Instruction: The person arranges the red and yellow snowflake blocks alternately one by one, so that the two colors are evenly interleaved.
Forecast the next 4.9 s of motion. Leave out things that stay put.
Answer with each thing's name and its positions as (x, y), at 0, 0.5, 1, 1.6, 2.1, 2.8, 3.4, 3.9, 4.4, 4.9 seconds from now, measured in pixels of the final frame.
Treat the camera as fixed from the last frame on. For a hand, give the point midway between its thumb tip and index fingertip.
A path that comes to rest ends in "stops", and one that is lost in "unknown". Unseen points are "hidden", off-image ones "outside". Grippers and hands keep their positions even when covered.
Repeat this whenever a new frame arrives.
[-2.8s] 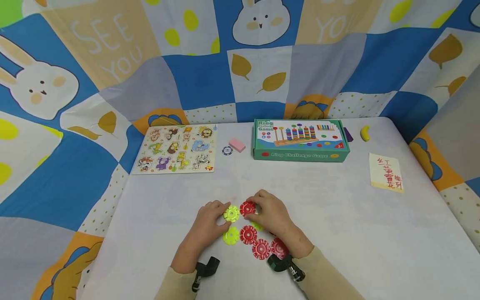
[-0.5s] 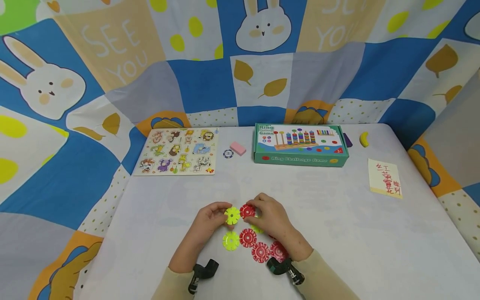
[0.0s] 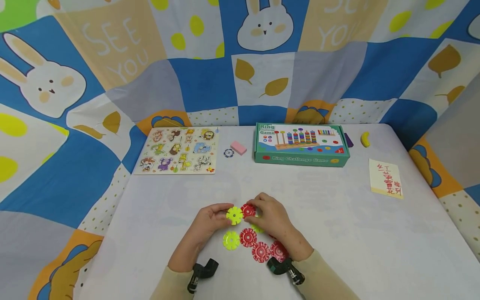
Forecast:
yellow snowflake block: (234, 216) (231, 215) (232, 212) (234, 210) (234, 208) (231, 207) (208, 188) (189, 172) (189, 178) (196, 183)
left hand: (235, 215) (231, 211) (231, 209) (233, 211) (232, 210) (230, 209) (205, 189) (185, 171) (186, 177) (194, 182)

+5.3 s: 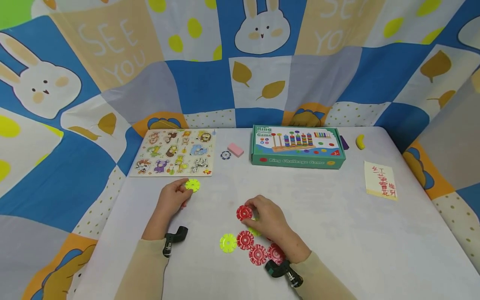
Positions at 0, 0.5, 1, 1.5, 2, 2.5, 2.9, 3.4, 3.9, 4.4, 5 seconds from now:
red snowflake block: (245, 213) (243, 213) (240, 217) (243, 208) (242, 200) (234, 190) (221, 181) (209, 182) stops
left hand: (191, 185) (191, 186) (191, 187) (191, 186) (191, 187) (191, 187) (191, 187) (191, 186) (191, 186) (191, 186) (201, 183)
right hand: (245, 215) (244, 214) (245, 217) (247, 206) (245, 198) (236, 190) (224, 182) (212, 183) stops

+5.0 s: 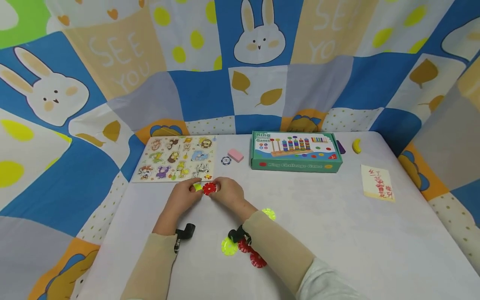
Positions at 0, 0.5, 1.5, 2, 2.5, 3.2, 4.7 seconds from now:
yellow snowflake block: (268, 215) (268, 215) (268, 215) (268, 215) (268, 215) (269, 216) (255, 194)
right hand: (212, 190) (212, 190) (223, 197) (246, 208) (263, 216) (266, 218) (256, 194)

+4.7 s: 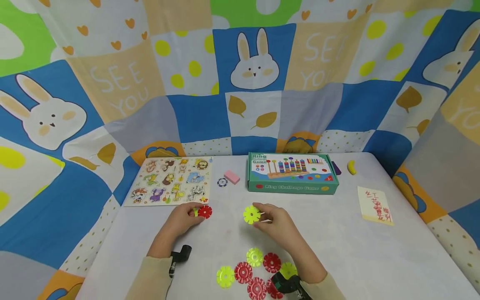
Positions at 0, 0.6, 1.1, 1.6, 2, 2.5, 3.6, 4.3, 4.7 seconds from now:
yellow snowflake block: (252, 215) (230, 205) (222, 211) stops
left hand: (204, 213) (204, 213) (204, 213) (205, 213) (205, 213) (207, 210) (220, 211) stops
right hand: (253, 215) (232, 206) (223, 211) (220, 213) (220, 213) (220, 213) (226, 211) (247, 226) (261, 246)

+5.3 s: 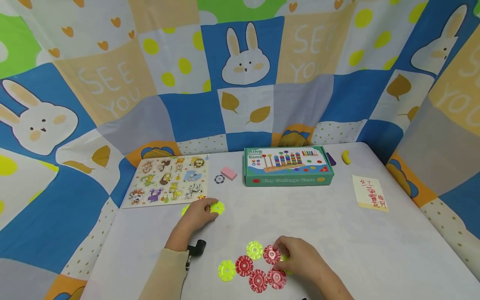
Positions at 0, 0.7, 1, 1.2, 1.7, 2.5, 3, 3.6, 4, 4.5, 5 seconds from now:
red snowflake block: (271, 254) (272, 251) (272, 250) (272, 250) (271, 250) (271, 253) (274, 240) (262, 213) (248, 203) (235, 201) (233, 206)
right hand: (274, 262) (274, 253) (270, 253) (271, 254) (270, 256) (270, 257) (273, 243) (261, 217) (248, 205) (235, 203) (233, 209)

